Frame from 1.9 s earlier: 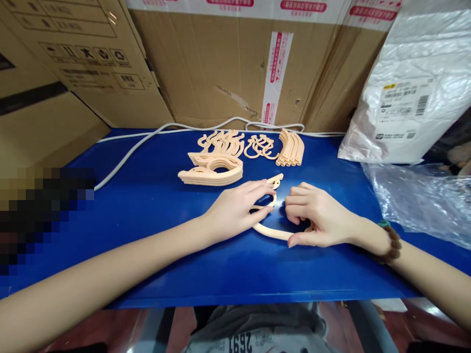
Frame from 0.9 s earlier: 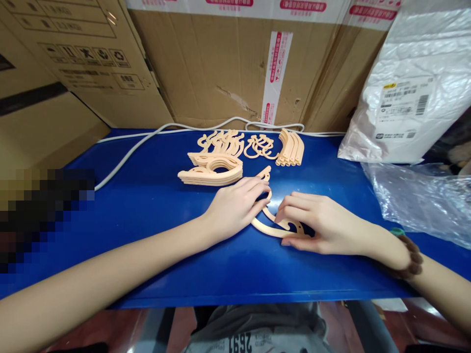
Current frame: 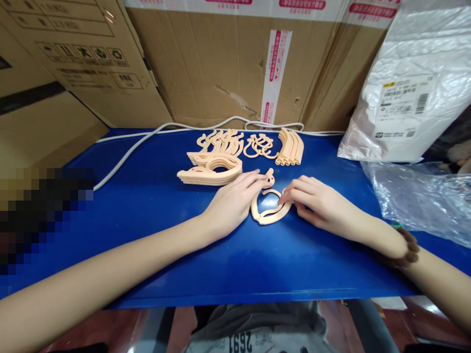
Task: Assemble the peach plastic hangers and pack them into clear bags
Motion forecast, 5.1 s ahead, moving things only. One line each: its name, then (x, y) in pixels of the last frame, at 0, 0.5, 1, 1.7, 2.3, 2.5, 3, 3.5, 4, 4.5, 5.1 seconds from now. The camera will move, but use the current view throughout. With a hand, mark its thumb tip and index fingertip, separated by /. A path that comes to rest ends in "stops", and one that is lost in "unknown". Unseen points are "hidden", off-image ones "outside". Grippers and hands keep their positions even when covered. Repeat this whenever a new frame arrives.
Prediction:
peach folding plastic hanger: (269, 201) (272, 201) (280, 203) (278, 195) (279, 196) (281, 192) (218, 150) (214, 159) stops
left hand: (253, 192)/(272, 186) (256, 192)/(272, 185) (270, 216)/(277, 188) (274, 211)/(279, 177) (280, 221)/(281, 179) (274, 212)/(282, 176) (219, 163)/(223, 130) (213, 173)/(221, 146) stops
right hand: (297, 202)/(280, 204) (295, 195)/(285, 186) (285, 228)/(273, 177) (296, 188)/(306, 201) (296, 191)/(293, 198) (308, 171)/(297, 197) (288, 207)/(278, 192) stops

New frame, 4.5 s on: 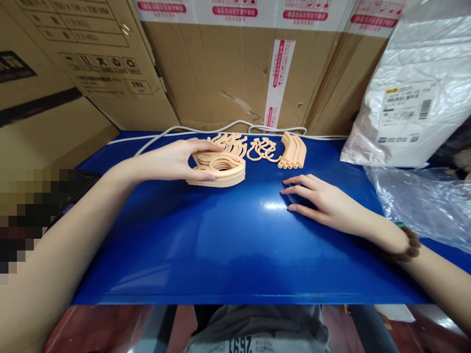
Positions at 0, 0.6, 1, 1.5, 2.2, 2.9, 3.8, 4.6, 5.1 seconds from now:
peach plastic hanger hook: hidden hidden hidden hidden hidden hidden hidden (264, 144) (281, 126)
left hand: (219, 177)/(225, 150) (219, 177)/(226, 150) (218, 178)/(225, 149) (219, 178)/(224, 149) (218, 178)/(225, 149) (217, 178)/(225, 149) (269, 218)/(276, 193) stops
right hand: (292, 208)/(281, 196) (292, 208)/(281, 196) (291, 208)/(281, 196) (292, 208)/(282, 196) (292, 209)/(282, 196) (292, 208)/(281, 196) (293, 206)/(282, 194) (264, 146)/(267, 148) (291, 136)/(290, 136)

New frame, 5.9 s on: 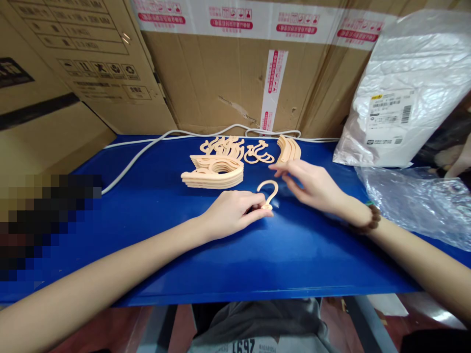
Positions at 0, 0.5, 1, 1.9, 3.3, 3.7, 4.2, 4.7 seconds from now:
peach plastic hanger hook: (271, 193) (270, 191) (272, 192) (273, 191) (269, 186) (266, 184) (277, 168) (277, 169)
peach curved hanger arm: hidden (286, 145) (302, 146) (303, 152) (292, 215) (276, 213) (276, 212) (253, 226)
peach curved hanger arm: hidden (291, 145) (305, 146) (307, 151) (298, 212) (282, 210) stops
left hand: (271, 212)/(261, 215) (272, 218)/(257, 217) (274, 219)/(256, 219) (274, 218)/(256, 218) (271, 212)/(255, 212) (271, 206)/(255, 209) (274, 211)/(265, 204) (272, 211)/(267, 208)
right hand: (286, 177)/(271, 169) (281, 147)/(286, 139) (300, 143)/(307, 137) (305, 146)/(313, 141) (281, 203)/(285, 197) (274, 186)/(279, 197) (276, 170)/(280, 182) (274, 171)/(277, 180)

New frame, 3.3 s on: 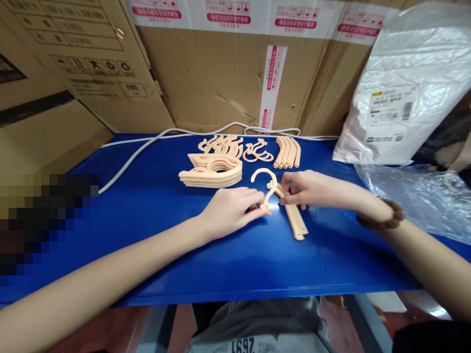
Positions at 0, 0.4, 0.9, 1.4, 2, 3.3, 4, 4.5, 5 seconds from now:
peach plastic hanger hook: (268, 184) (264, 182) (276, 166) (276, 167) (274, 174) stops
peach curved hanger arm: (291, 214) (275, 212) (274, 211) (251, 225) (245, 231) (239, 200) stops
peach curved hanger arm: (297, 211) (281, 209) stops
left hand: (270, 211)/(254, 211) (270, 205)/(253, 208) (272, 210)/(263, 202) (270, 210)/(266, 207) (265, 215)/(248, 215) (256, 200)/(252, 204) (258, 199)/(253, 200) stops
right hand: (280, 202)/(284, 196) (273, 185)/(278, 195) (275, 168)/(279, 180) (273, 170)/(276, 178) (269, 178)/(268, 166) (276, 175)/(271, 158) (274, 177)/(268, 160) stops

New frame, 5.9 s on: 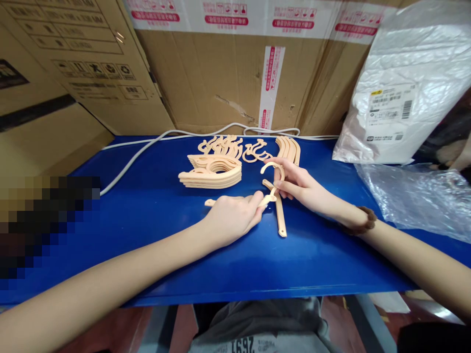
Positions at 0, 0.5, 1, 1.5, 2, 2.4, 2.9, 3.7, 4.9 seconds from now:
peach plastic hanger hook: (276, 177) (263, 178) (263, 178) (262, 179) (261, 178) (262, 178) (264, 177) (268, 182) (265, 182)
peach curved hanger arm: (241, 202) (236, 205) (238, 209) (237, 210) (237, 210) (237, 210) (238, 211) (239, 215) (237, 215)
peach curved hanger arm: (280, 208) (281, 209) (289, 194) (295, 202) (294, 190) (292, 199) (289, 205) (289, 198) (288, 204)
left hand: (261, 205)/(253, 204) (264, 198)/(258, 200) (262, 198)/(258, 197) (262, 200)/(258, 198) (263, 199)/(257, 198) (263, 199)/(257, 197) (263, 197)/(261, 197) (266, 204)/(265, 205) (267, 204)/(261, 206)
right hand: (274, 183)/(263, 163) (274, 199)/(272, 175) (286, 194)/(281, 196) (284, 195)/(280, 200) (280, 174)/(282, 190) (273, 197)/(284, 207) (271, 210)/(271, 213) (273, 206)/(269, 206) (271, 214)/(265, 213)

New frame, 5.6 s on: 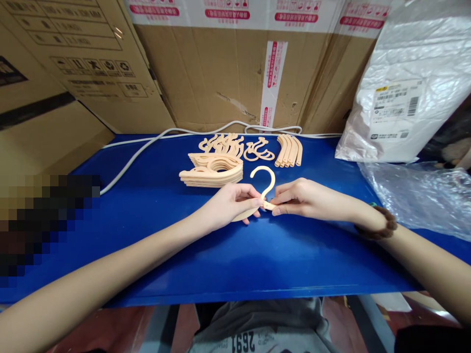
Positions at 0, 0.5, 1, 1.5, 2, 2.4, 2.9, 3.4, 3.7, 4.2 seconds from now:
peach plastic hanger hook: (266, 181) (267, 183) (267, 183) (267, 183) (268, 186) (278, 185) (272, 190) (273, 188) stops
peach curved hanger arm: (240, 215) (241, 216) (243, 216) (243, 217) (244, 217) (232, 208) stops
peach curved hanger arm: (291, 206) (291, 207) (291, 207) (292, 207) (292, 208) (294, 204) (293, 196) (295, 194) (292, 191) (285, 189)
left hand: (267, 203)/(262, 205) (266, 203)/(265, 206) (264, 199)/(265, 207) (264, 200)/(265, 207) (266, 203)/(269, 211) (265, 210)/(264, 208) (268, 212)/(258, 211) stops
right hand: (273, 215)/(272, 218) (275, 213)/(279, 218) (274, 212)/(277, 216) (274, 212)/(278, 216) (274, 213)/(271, 217) (275, 214)/(272, 213) (288, 204)/(292, 196) (290, 199)/(285, 191) (288, 200)/(282, 191) (285, 203)/(278, 195)

